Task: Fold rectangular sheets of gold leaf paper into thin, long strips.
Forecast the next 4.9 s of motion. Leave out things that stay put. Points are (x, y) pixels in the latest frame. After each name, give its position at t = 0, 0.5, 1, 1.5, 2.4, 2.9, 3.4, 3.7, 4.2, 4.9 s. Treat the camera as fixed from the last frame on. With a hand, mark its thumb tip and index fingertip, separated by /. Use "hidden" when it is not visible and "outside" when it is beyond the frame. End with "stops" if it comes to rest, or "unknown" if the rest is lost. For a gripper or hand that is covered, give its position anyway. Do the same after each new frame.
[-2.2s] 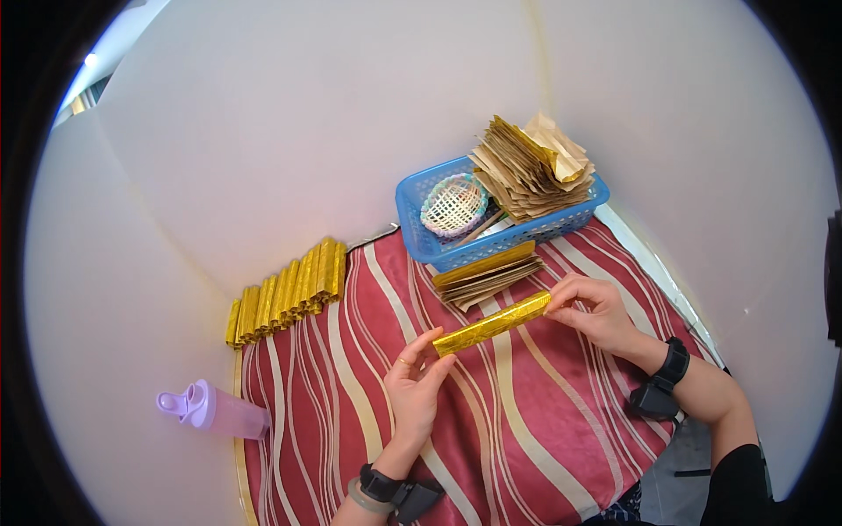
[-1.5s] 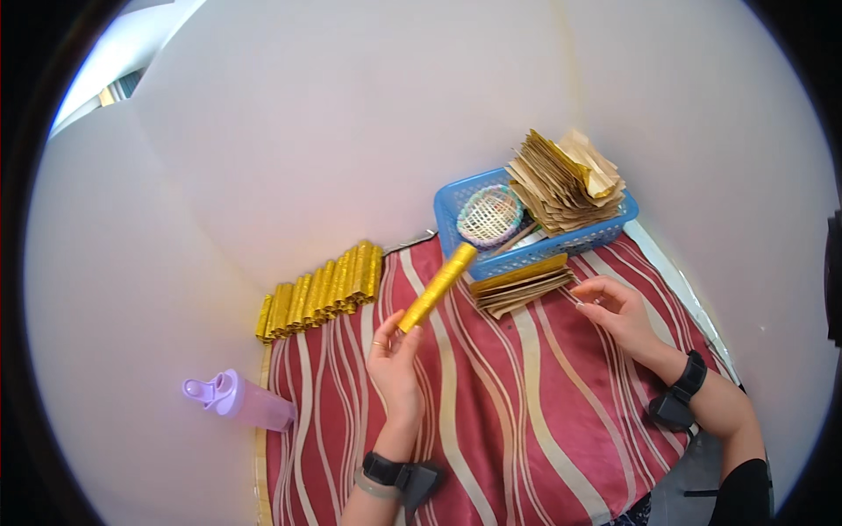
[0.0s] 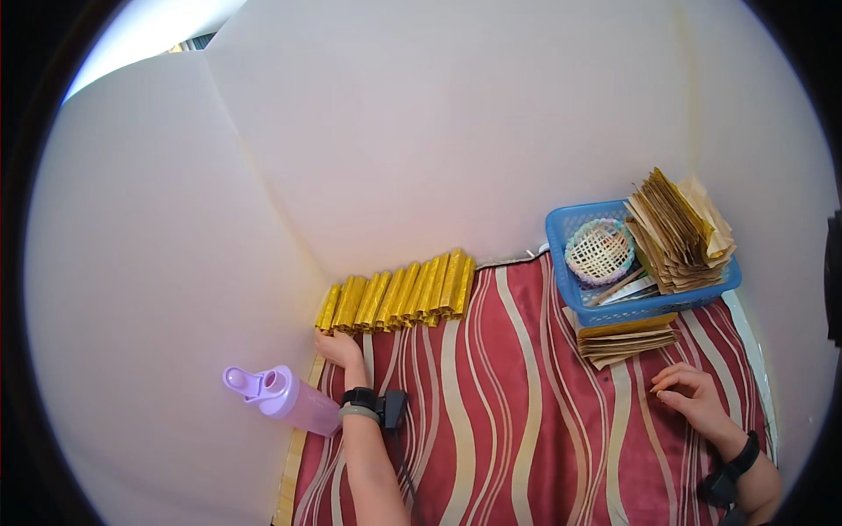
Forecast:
gold leaf paper sheet with tan backing: hidden hidden hidden (615, 348) (595, 465) (639, 400) (627, 396) (622, 414) (621, 405) (620, 406)
left hand: (335, 330)/(319, 326) (333, 333)/(317, 321) (493, 308)/(506, 300) (593, 364)/(597, 331) (585, 373)/(580, 331) (618, 437)/(629, 408) (605, 446)/(608, 437) (595, 448)/(596, 437) (593, 447)/(596, 431) (578, 452)/(612, 446)
right hand: (660, 398)/(655, 391) (659, 397)/(653, 390) (652, 359)/(656, 329) (639, 356)/(633, 340) (627, 494)/(613, 496) (646, 443)/(645, 433) (650, 434)/(652, 427) (638, 440)/(642, 431) (638, 436)/(647, 423) (655, 430)/(663, 410)

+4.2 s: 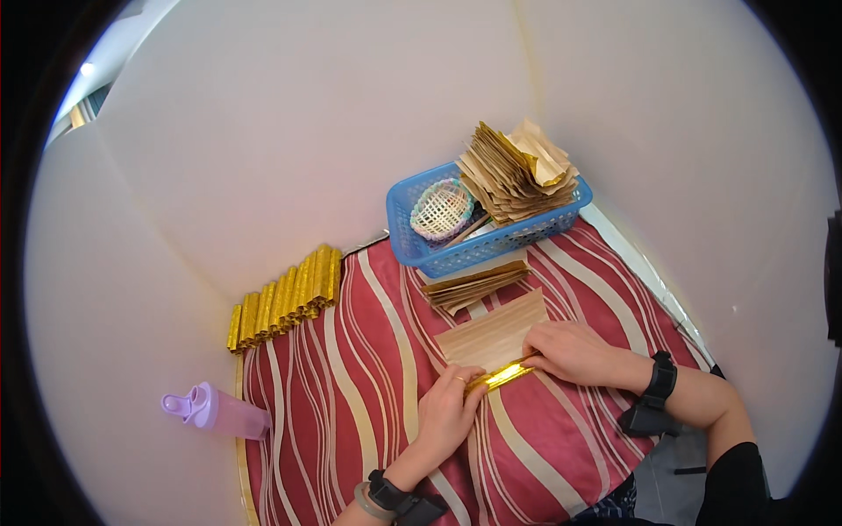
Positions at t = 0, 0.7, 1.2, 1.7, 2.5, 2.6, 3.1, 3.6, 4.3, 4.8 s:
gold leaf paper sheet with tan backing: (496, 342) (496, 343) (521, 367) (535, 382) (520, 369) (522, 366) (521, 365) (518, 365) (509, 362) (509, 361)
left hand: (482, 388)/(480, 372) (472, 396)/(501, 382) (486, 388)/(485, 361) (500, 386)/(475, 341) (480, 386)/(493, 362) (483, 379)/(495, 358) (474, 385)/(482, 369) (515, 423)/(495, 399) (496, 402)/(506, 377) (490, 406)/(517, 388)
right hand: (526, 367)/(531, 353) (544, 357)/(545, 337) (549, 439)/(521, 424) (526, 405)/(498, 379) (523, 406)/(504, 344) (521, 414)/(499, 352) (561, 397)/(533, 328) (561, 386)/(547, 352) (533, 355)/(538, 329) (537, 361)/(533, 327)

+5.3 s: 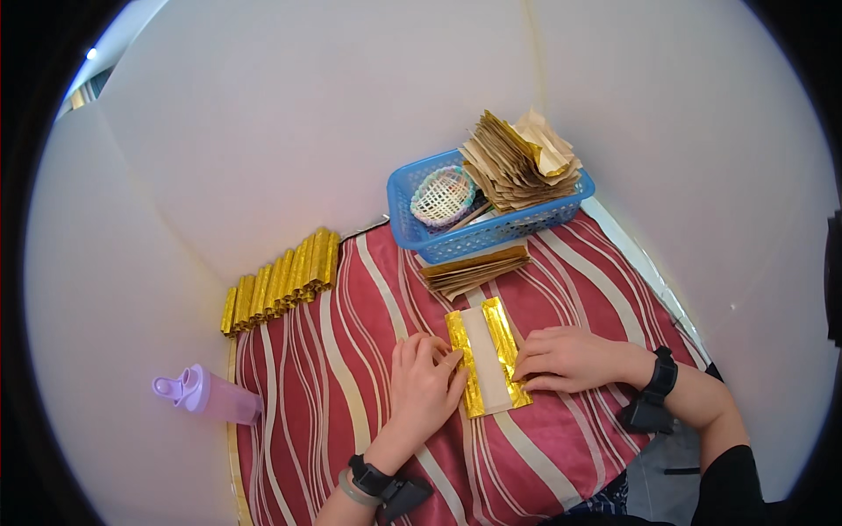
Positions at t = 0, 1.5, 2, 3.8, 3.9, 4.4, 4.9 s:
gold leaf paper sheet with tan backing: (487, 356) (491, 359) (490, 355) (510, 388) (511, 388) (512, 390) (500, 382)
left hand: (459, 373)/(458, 355) (490, 417)/(480, 399) (488, 410)/(484, 397) (463, 374)/(463, 354) (472, 378)/(466, 355) (502, 404)/(475, 363) (484, 396)/(474, 350)
right hand: (529, 392)/(522, 375) (539, 406)/(524, 367) (530, 390)/(526, 370) (517, 362)/(499, 350) (516, 361)/(497, 347) (518, 363)/(495, 349) (520, 359)/(499, 338)

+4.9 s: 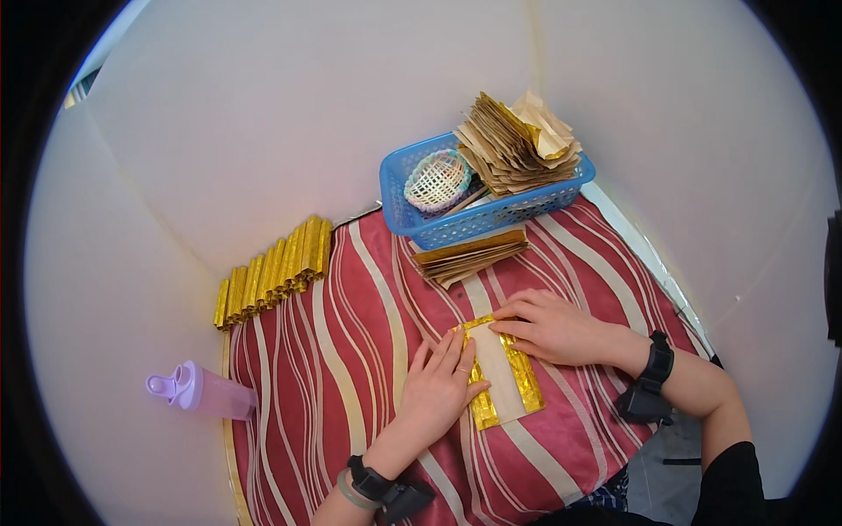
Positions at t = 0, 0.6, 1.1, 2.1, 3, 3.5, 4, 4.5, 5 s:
gold leaf paper sheet with tan backing: (499, 372) (497, 372) (495, 370) (495, 366) (496, 356) (492, 329) (492, 333) stops
left hand: (483, 386)/(471, 339) (481, 426)/(478, 403) (488, 441)/(476, 410) (485, 425)/(477, 411) (475, 403)/(462, 391) (472, 388)/(484, 371) (453, 367)/(446, 343) (458, 371)/(447, 344) (467, 377)/(447, 345)
right hand: (518, 349)/(498, 326) (533, 405)/(510, 352) (536, 422)/(521, 360) (538, 421)/(520, 361) (524, 403)/(522, 347) (517, 363)/(527, 309) (541, 330)/(539, 314) (538, 329)/(527, 304) (539, 326)/(522, 300)

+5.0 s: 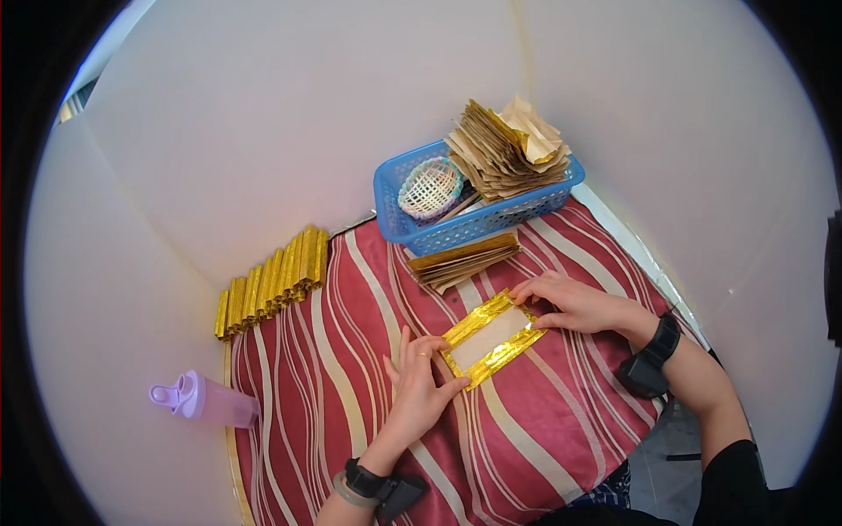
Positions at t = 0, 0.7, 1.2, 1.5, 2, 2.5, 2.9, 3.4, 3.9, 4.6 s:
left hand: (465, 380)/(444, 349) (475, 396)/(458, 392) (456, 385)/(455, 377) (459, 388)/(460, 380) (462, 386)/(454, 379) (460, 387)/(455, 378) (455, 388)/(450, 381) (454, 390)/(468, 377) (459, 398)/(490, 369) (445, 409)/(456, 386)
right hand: (534, 328)/(517, 303) (543, 350)/(533, 330) (538, 337)/(537, 327) (540, 337)/(539, 330) (532, 346)/(536, 336) (529, 346)/(533, 334) (534, 341)/(536, 329) (544, 347)/(540, 337) (548, 368)/(520, 341) (552, 360)/(546, 346)

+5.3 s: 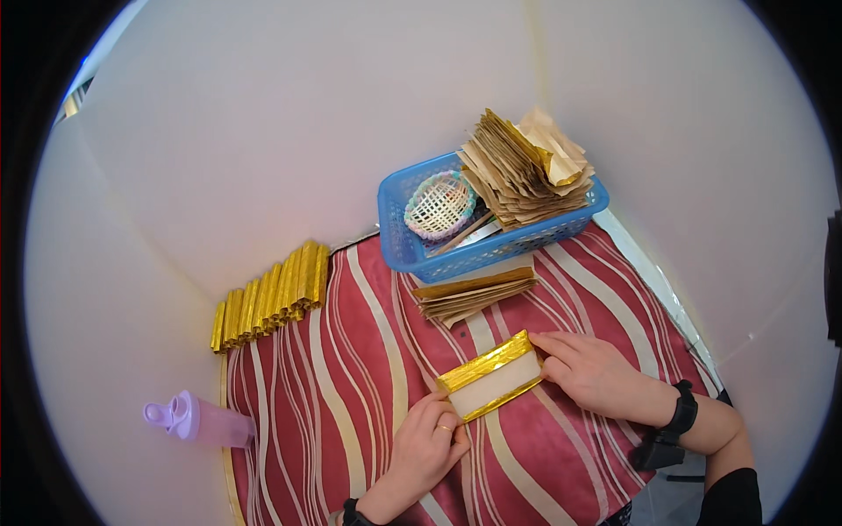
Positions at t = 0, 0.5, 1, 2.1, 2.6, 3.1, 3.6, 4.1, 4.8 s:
left hand: (456, 428)/(456, 420) (462, 429)/(456, 421) (444, 393)/(442, 388) (444, 392)/(440, 377) (442, 395)/(439, 383) (443, 395)/(438, 387) (454, 419)/(461, 411) (463, 412)/(480, 390) (466, 413)/(482, 392)
right hand: (554, 378)/(551, 366) (546, 378)/(544, 358) (529, 347)/(532, 339) (525, 348)/(525, 339) (533, 349)/(527, 343) (534, 352)/(529, 344) (547, 354)/(536, 347) (542, 361)/(520, 352) (535, 370)/(515, 358)

